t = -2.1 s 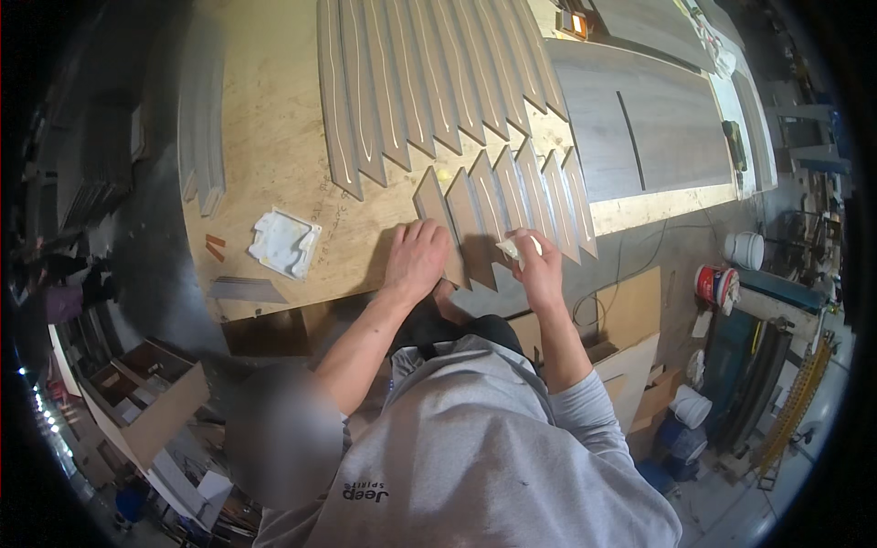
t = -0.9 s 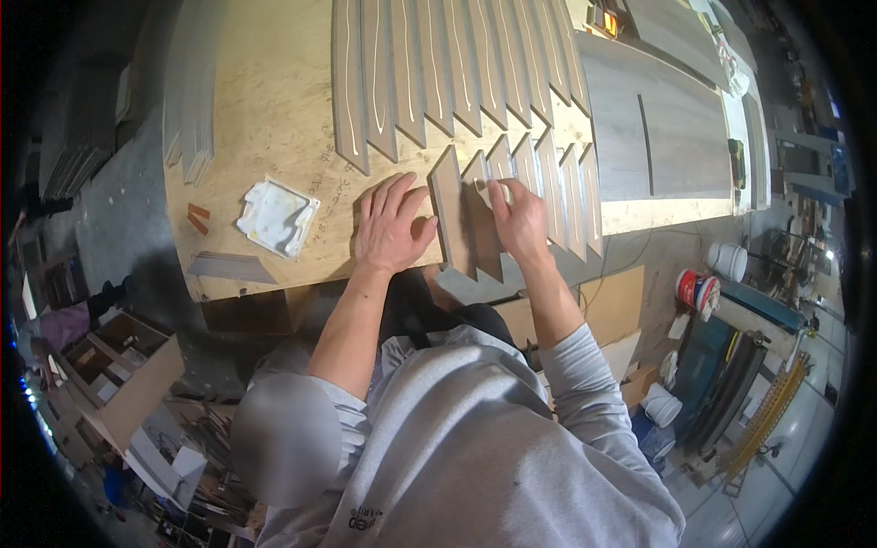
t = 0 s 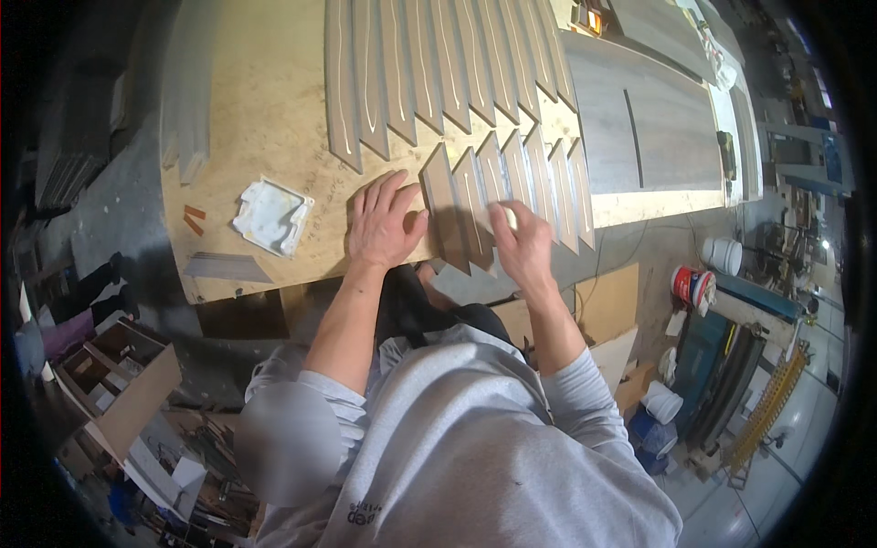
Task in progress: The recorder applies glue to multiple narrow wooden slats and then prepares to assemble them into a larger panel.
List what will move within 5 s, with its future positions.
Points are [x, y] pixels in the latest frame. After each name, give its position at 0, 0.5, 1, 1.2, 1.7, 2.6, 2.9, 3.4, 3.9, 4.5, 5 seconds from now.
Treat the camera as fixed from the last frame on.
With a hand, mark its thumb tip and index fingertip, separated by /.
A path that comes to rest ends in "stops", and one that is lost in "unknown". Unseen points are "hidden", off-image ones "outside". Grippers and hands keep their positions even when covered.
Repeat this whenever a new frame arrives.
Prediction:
small white glue bag: [504, 216] [458, 176] [477, 254] [473, 259] [512, 265] [266, 207] stops
left hand: [421, 214]/[414, 186] [422, 212]/[418, 188] [420, 213]/[417, 187] [420, 212]/[417, 186] [413, 212]/[408, 181] [253, 254]/[237, 250] [404, 261]/[401, 254] [620, 375]/[619, 335] [688, 299]/[674, 296] [715, 245]/[710, 244] [616, 164]/[601, 148]
right hand: [492, 209]/[495, 208] [453, 166]/[463, 172] [468, 245]/[472, 245] [467, 253]/[472, 251] [530, 253]/[514, 240] [291, 202]/[287, 168] [422, 241]/[409, 217] [660, 331]/[653, 290] [678, 305]/[674, 290] [716, 273]/[707, 276] [708, 165]/[713, 155]

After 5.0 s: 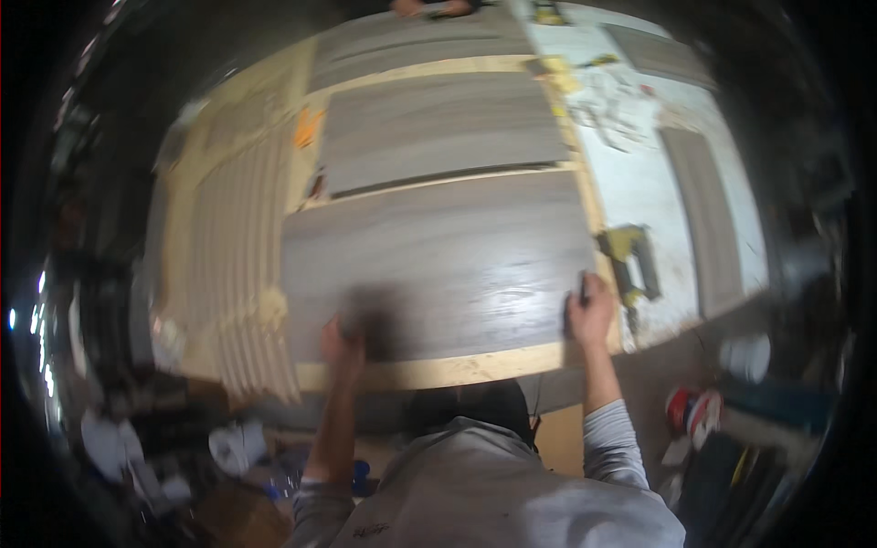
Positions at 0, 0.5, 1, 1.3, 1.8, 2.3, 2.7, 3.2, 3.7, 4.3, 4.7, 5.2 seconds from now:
long mitered wooden slat: [278, 219] [278, 219] [280, 197] [276, 191] [284, 256] [390, 234] [453, 299] [481, 296] [488, 252] [478, 244] [471, 247] [441, 253]
left hand: [364, 329]/[343, 314] [331, 317]/[312, 308] [293, 280]/[271, 268] [292, 279]/[270, 266] [305, 380]/[292, 361] [339, 321]/[330, 284] [408, 311]/[412, 283] [373, 348]/[384, 315] [380, 298]/[391, 266] [380, 281]/[388, 254] [388, 280]/[393, 254] [337, 276]/[327, 269]
right hand: [576, 297]/[589, 278] [572, 278]/[588, 257] [469, 307]/[483, 278] [424, 307]/[438, 279] [291, 279]/[295, 282] [373, 271]/[382, 249] [433, 289]/[452, 284] [560, 282]/[582, 268] [559, 244]/[570, 237] [560, 240]/[570, 234] [563, 238]/[574, 231] [573, 232]/[576, 230]

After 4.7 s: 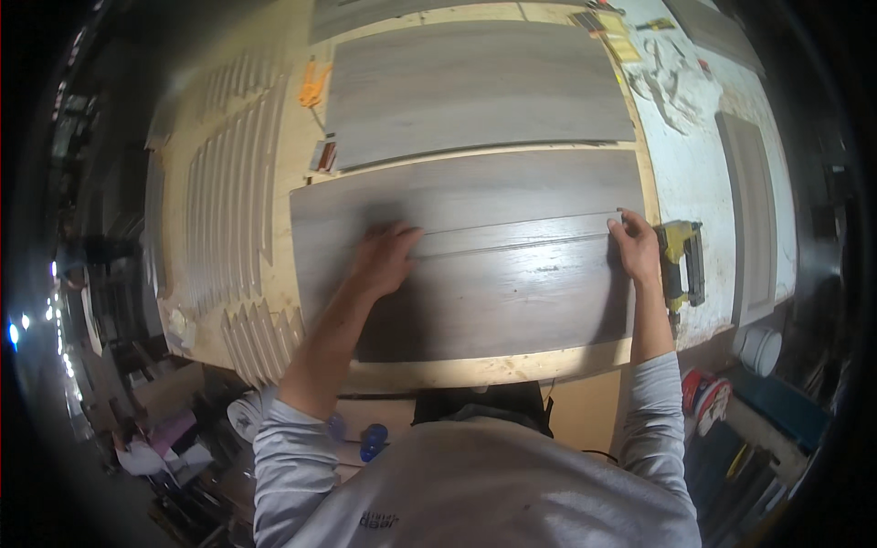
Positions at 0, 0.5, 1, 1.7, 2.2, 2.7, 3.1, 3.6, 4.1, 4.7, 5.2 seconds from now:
long mitered wooden slat: [514, 236] [476, 240] [476, 237] [454, 260] [454, 260] [534, 264] [528, 227] [531, 225] [506, 229] [447, 256] [380, 281]
short mitered wooden slat: [297, 342] [297, 342] [297, 342] [312, 345] [388, 391] [640, 309] [633, 254] [637, 238] [626, 230] [614, 263] [530, 318]
left hand: [413, 264]/[418, 234] [353, 256]/[341, 247] [359, 257]/[348, 245] [338, 382]/[327, 378] [371, 423]/[381, 424] [512, 280]/[512, 250] [576, 242]/[579, 211] [572, 246]/[575, 215] [571, 245]/[574, 218] [546, 270]/[539, 233] [387, 332]/[397, 274]
right hand: [612, 223]/[622, 214] [623, 217]/[624, 211] [629, 212]/[633, 205] [390, 354]/[384, 326] [412, 394]/[372, 389] [602, 321]/[631, 304] [597, 275]/[624, 257] [600, 251]/[618, 234] [597, 248]/[615, 230] [624, 229]/[637, 212] [433, 227]/[421, 196]

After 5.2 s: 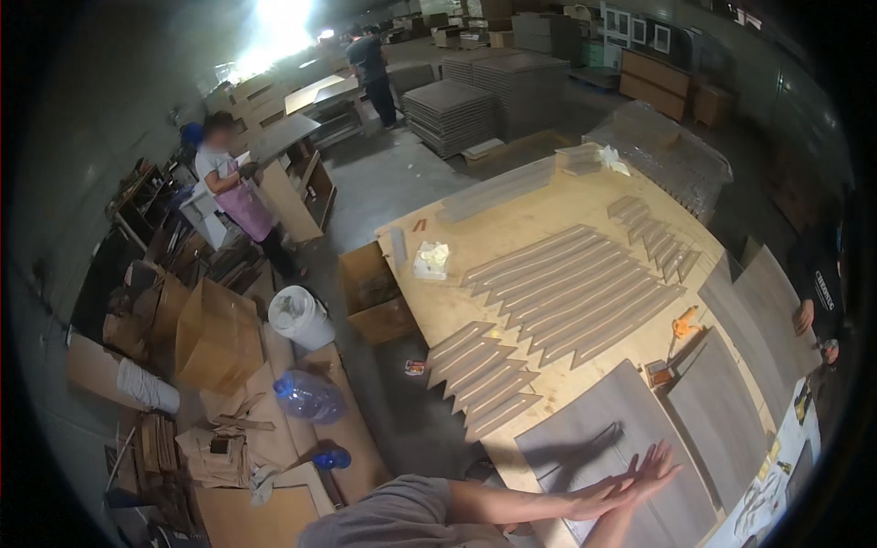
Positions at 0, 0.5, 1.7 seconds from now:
long mitered wooden slat: [657, 469] [656, 448] hidden
short mitered wooden slat: [669, 538] [663, 511] hidden
long mitered wooden slat: [633, 325] [633, 325] [619, 346]
left hand: [632, 492]/[642, 470] [550, 385]/[549, 373] [588, 392]/[580, 399]
right hand: [678, 469]/[671, 447] [553, 469]/[538, 451] [611, 489]/[617, 475]

